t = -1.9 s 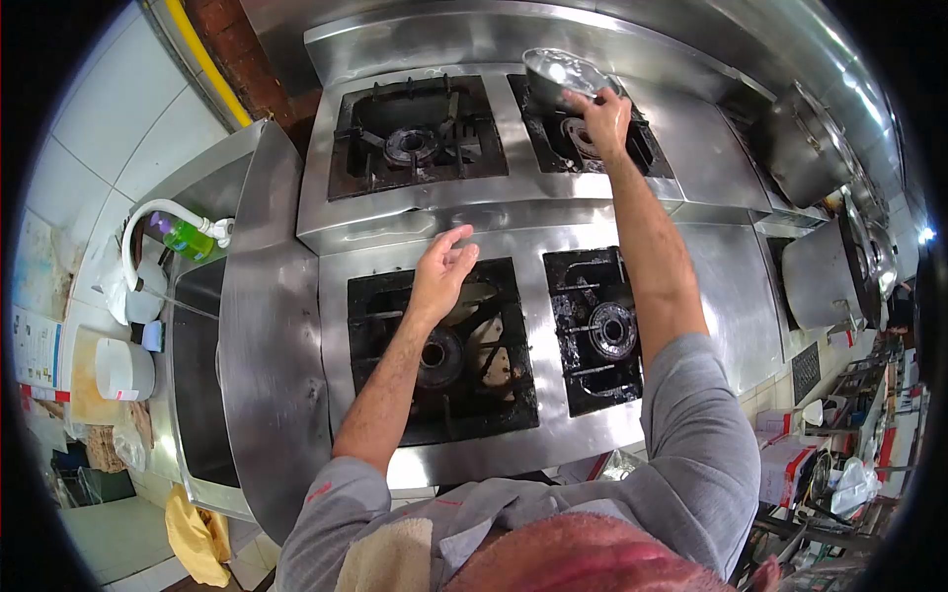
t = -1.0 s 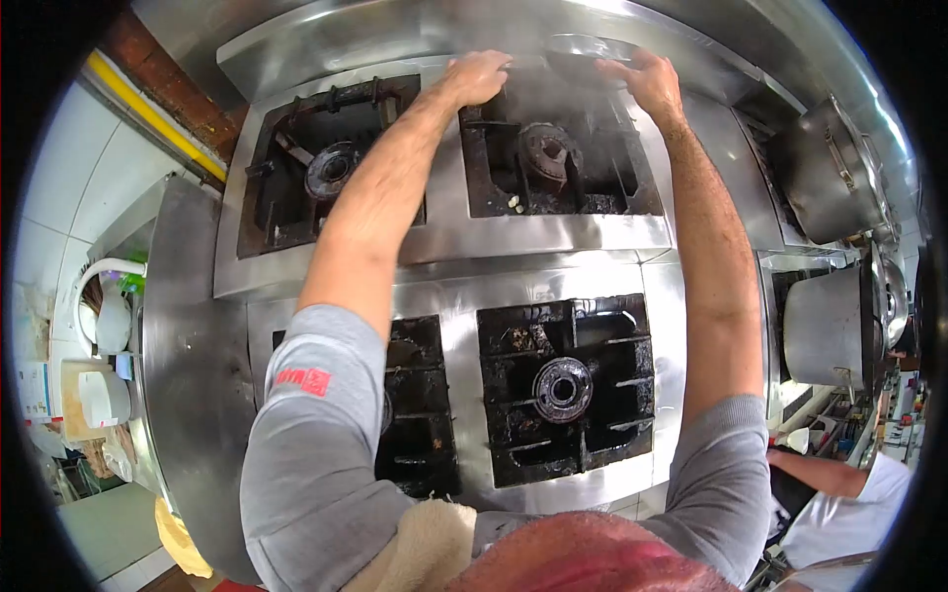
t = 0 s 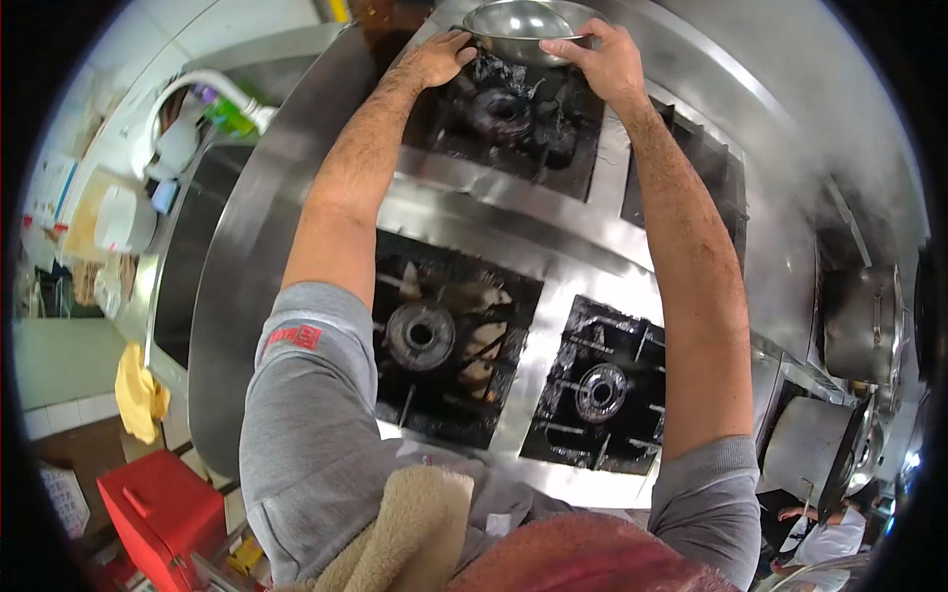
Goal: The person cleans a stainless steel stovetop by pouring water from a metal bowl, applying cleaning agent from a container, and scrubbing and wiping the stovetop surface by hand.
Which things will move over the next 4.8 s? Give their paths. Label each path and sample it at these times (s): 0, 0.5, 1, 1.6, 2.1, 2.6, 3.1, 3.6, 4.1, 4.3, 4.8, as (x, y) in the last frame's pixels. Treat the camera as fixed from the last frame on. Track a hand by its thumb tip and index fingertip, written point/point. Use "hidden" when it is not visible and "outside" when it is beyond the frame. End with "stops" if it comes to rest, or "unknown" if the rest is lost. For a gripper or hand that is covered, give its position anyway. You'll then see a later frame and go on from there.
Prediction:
stainless steel bowl: (526, 30) (366, 233) (309, 472) (419, 506) (539, 543) (122, 360) (261, 252) (275, 239) (188, 199) (151, 201) (306, 377)
left hand: (471, 52)/(463, 33) (367, 227)/(361, 188) (321, 431)/(308, 407) (403, 443)/(379, 417) (488, 539)/(510, 509) (122, 399)/(108, 356) (240, 262)/(235, 239) (260, 268)/(263, 263) (166, 237)/(175, 222) (127, 250)/(141, 232) (258, 434)/(266, 394)
right hand: (543, 49)/(579, 37) (385, 263)/(411, 208) (337, 494)/(338, 458) (437, 533)/(447, 509) (528, 566)/(558, 562) (262, 526)/(241, 513) (221, 437)/(192, 429) (219, 433)/(191, 431) (238, 475)/(223, 460) (390, 472)/(388, 466) (519, 434)/(521, 414)

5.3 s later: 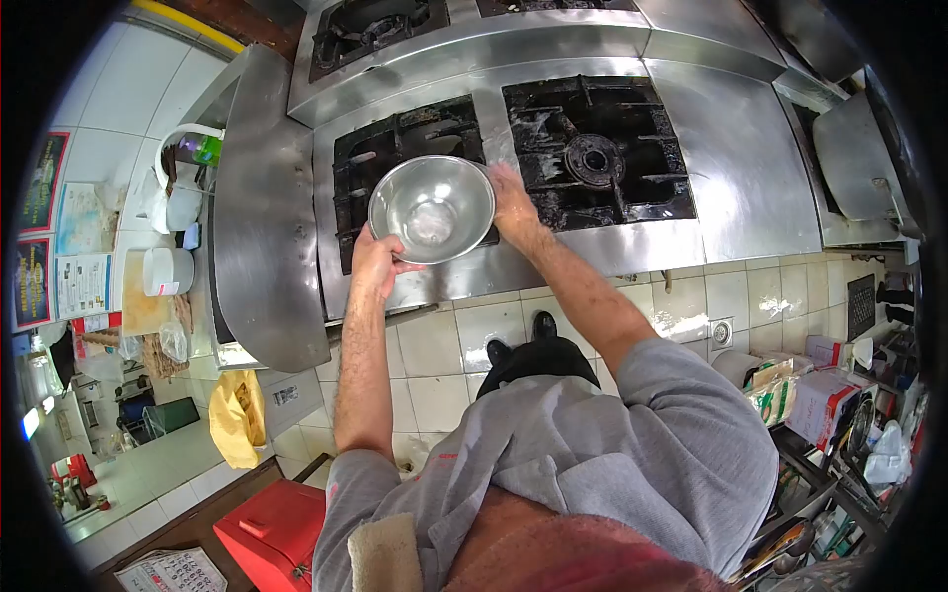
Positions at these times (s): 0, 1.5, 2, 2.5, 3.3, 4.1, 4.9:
stainless steel bowl: (431, 210) (445, 209) (440, 236) (524, 267) (728, 136) (766, 118) (791, 119)
left hand: (400, 246)/(395, 214) (417, 242)/(406, 210) (413, 271)/(398, 232) (494, 297)/(484, 249) (719, 137)/(713, 95) (763, 114)/(757, 89) (788, 115)/(785, 88)
right hand: (489, 195)/(484, 171) (494, 190)/(492, 179) (488, 163)/(488, 147) (669, 238)/(680, 218) (730, 145)/(739, 122) (789, 120)/(800, 121) (800, 165)/(809, 161)

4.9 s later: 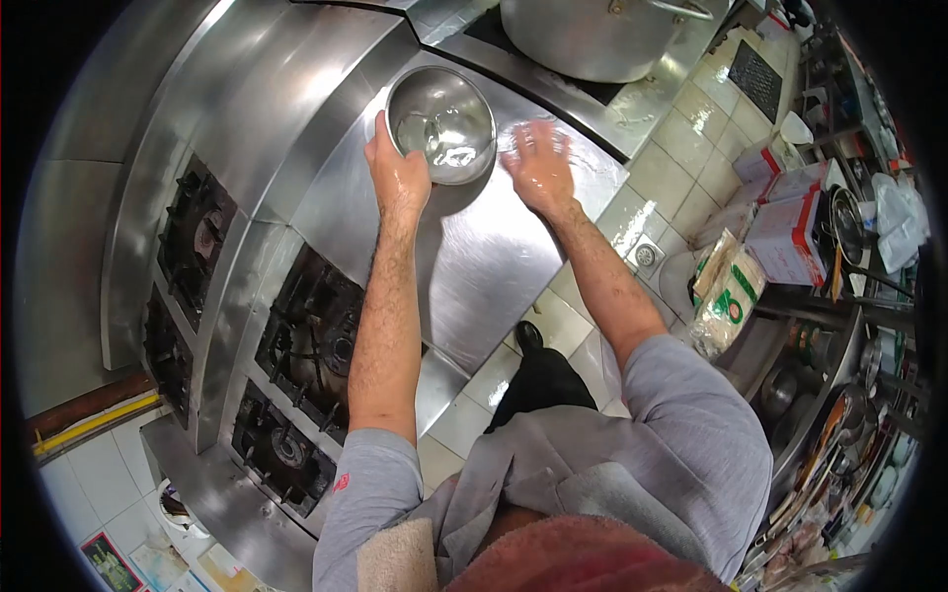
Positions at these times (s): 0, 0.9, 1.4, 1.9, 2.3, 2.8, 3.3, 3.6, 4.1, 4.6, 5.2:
stainless steel bowl: (440, 126) (329, 536) outside outside outside (278, 586) stops
green and dark grey scouring pads: hidden hidden hidden hidden (226, 578) (226, 578) (226, 578) (226, 578) (226, 575) (219, 565) (232, 554)
left hand: (412, 153)/(383, 116) (339, 585)/(307, 584) outside outside outside outside outside (210, 590)/(206, 587) (217, 582)/(214, 577) (229, 563)/(228, 558) (239, 567)/(238, 564)
right hand: (508, 157)/(520, 127) (371, 519)/(354, 504) (364, 536)/(340, 534) outside outside (225, 580)/(221, 578) (227, 549)/(217, 545) (216, 581)/(211, 576) (227, 577)/(224, 572) (215, 565)/(208, 557) (228, 556)/(222, 545)

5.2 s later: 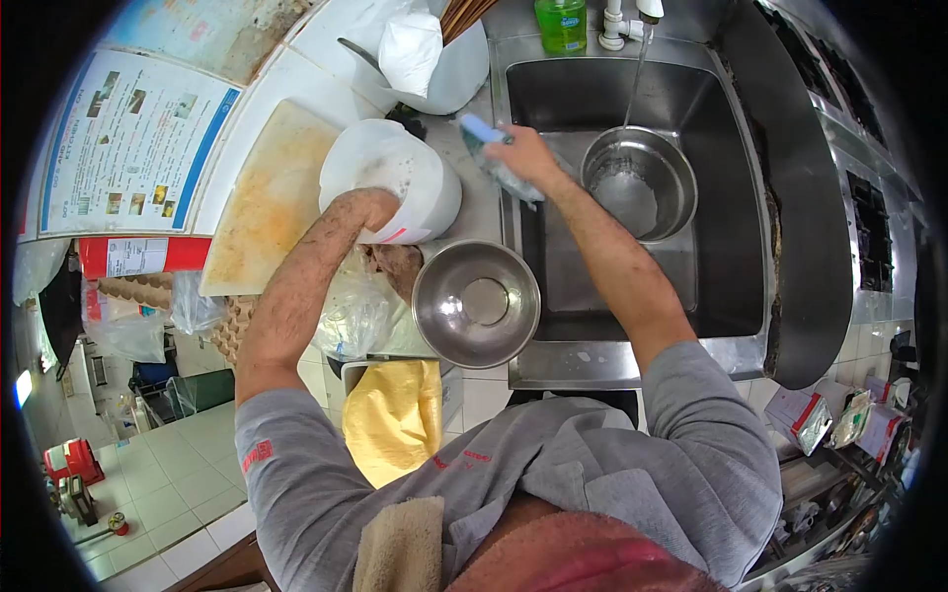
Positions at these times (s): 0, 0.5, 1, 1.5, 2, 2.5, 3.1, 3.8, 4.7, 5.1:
white plastic tub with red label: (390, 184) (392, 179) (424, 168) (506, 184) stops
green and dark grey scouring pads: (504, 166) (442, 142) (458, 104) (907, 352) (866, 367) (885, 381) (878, 359) hidden (896, 304) (871, 309)
blue sponge: (481, 130) (489, 130) (497, 130) (505, 130) (505, 130) (505, 130) (505, 130) hidden hidden hidden
left hand: (392, 210)/(391, 206) (408, 186)/(406, 185) (414, 162)/(407, 160) (695, 184)/(675, 144) (883, 351)/(900, 334) (887, 366)/(891, 361) (899, 362)/(903, 353) (865, 264)/(871, 254) (856, 305)/(858, 297) (862, 284)/(863, 262)
right hand: (486, 158)/(494, 136) (397, 139)/(388, 133) (450, 96)/(447, 81) (913, 363)/(914, 336) (865, 372)/(870, 364) (892, 373)/(896, 365) (884, 357)/(882, 350) (895, 297)/(896, 297) (895, 299)/(895, 297) (868, 312)/(873, 301)

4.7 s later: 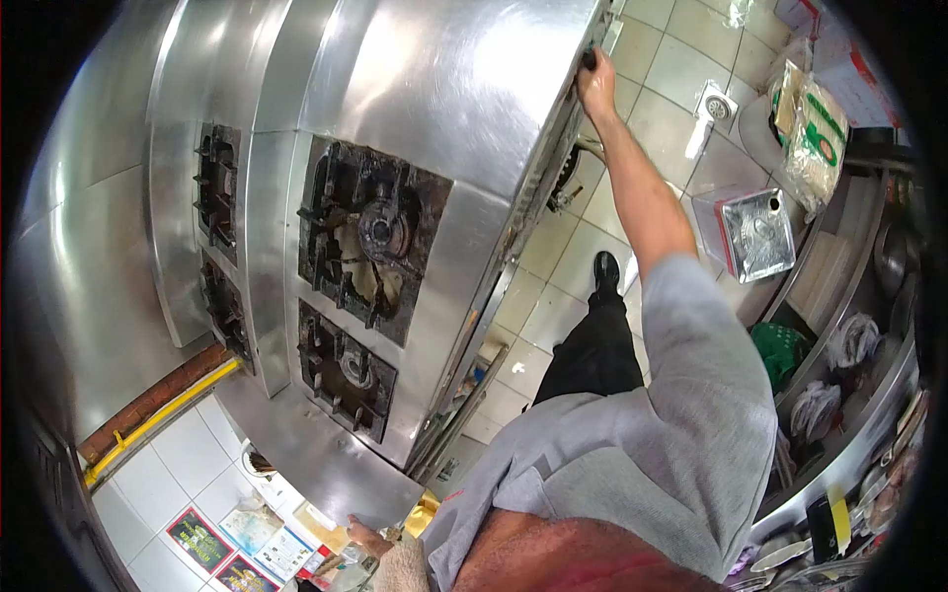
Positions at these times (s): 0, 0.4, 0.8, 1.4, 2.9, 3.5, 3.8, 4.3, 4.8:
green and dark grey scouring pads: (588, 61) (499, 276) (499, 274) (469, 345) (457, 369) (479, 318) (438, 413) (434, 433) (448, 426)
left hand: (356, 511)/(343, 524) (341, 509)/(324, 518) (336, 508)/(318, 509) (335, 507)/(323, 507) (332, 516)/(311, 517) (329, 515)/(311, 514) (331, 517)/(311, 519) (333, 521)/(311, 520) (334, 526)/(316, 526)
right hand: (573, 67)/(578, 53) (504, 281)/(493, 255) (509, 269)/(508, 255) (471, 356)/(465, 340) (451, 369)/(445, 358) (485, 307)/(488, 292) (440, 428)/(435, 418) (429, 429)/(427, 417) (454, 420)/(449, 409)

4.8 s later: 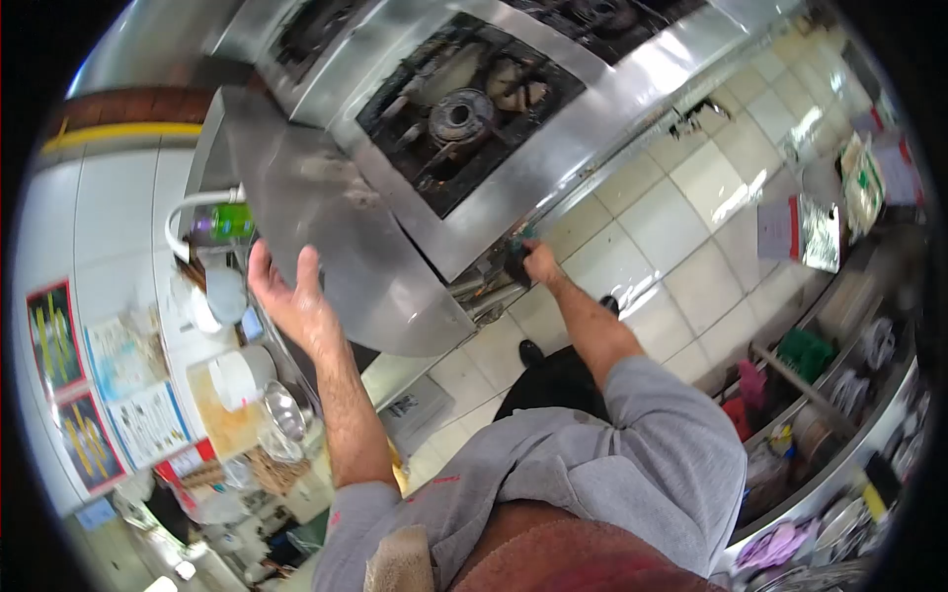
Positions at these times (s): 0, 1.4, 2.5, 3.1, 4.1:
stainless steel bowl: (284, 410) (286, 300) (214, 328) (259, 267) outside
green and dark grey scouring pads: (515, 258) (224, 380) hidden hidden hidden
left hand: (311, 247)/(262, 244) (259, 412)/(238, 427) (206, 395)/(219, 359) (262, 302)/(264, 260) outside
right hand: (526, 255)/(523, 240) (301, 292)/(287, 267) (228, 332)/(232, 294) (258, 263)/(280, 227) outside

